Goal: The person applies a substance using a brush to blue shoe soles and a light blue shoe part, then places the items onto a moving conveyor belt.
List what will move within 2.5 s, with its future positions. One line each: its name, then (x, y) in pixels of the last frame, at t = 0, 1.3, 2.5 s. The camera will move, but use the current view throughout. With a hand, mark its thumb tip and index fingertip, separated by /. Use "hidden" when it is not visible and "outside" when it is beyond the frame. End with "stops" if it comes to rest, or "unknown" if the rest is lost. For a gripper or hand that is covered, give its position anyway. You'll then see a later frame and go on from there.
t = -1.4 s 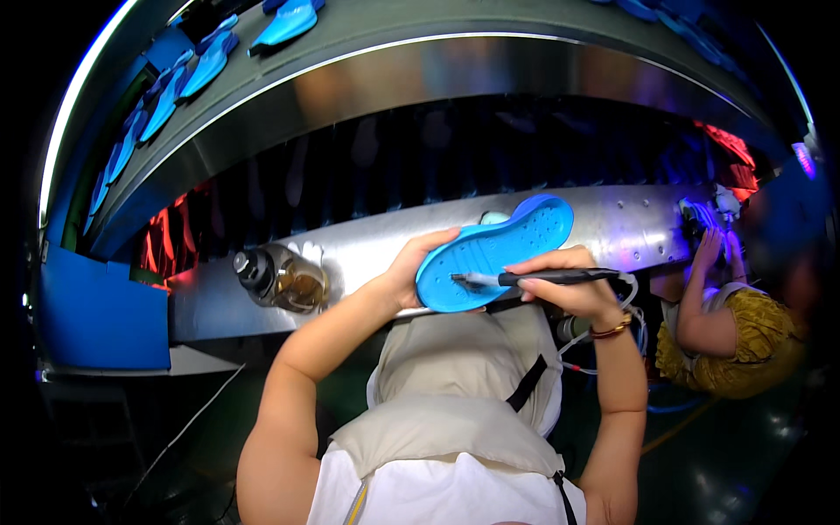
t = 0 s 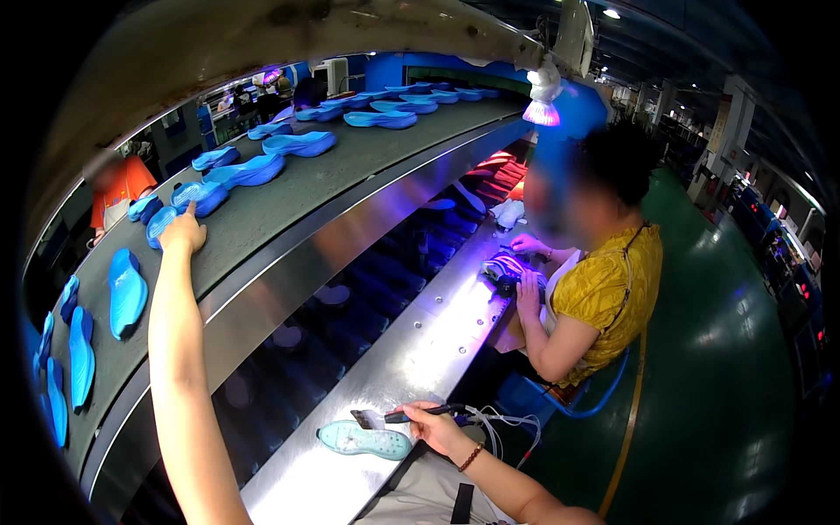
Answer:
blue shoe sole: (167, 224) (234, 193) (343, 491)
black-handled brush with hose: (404, 416) (399, 411) (332, 441)
left hand: (199, 226)/(187, 189) (274, 214)/(251, 207) (292, 486)/(334, 462)
right hand: (407, 408)/(397, 410) (408, 404)/(398, 401) (328, 449)/(323, 444)

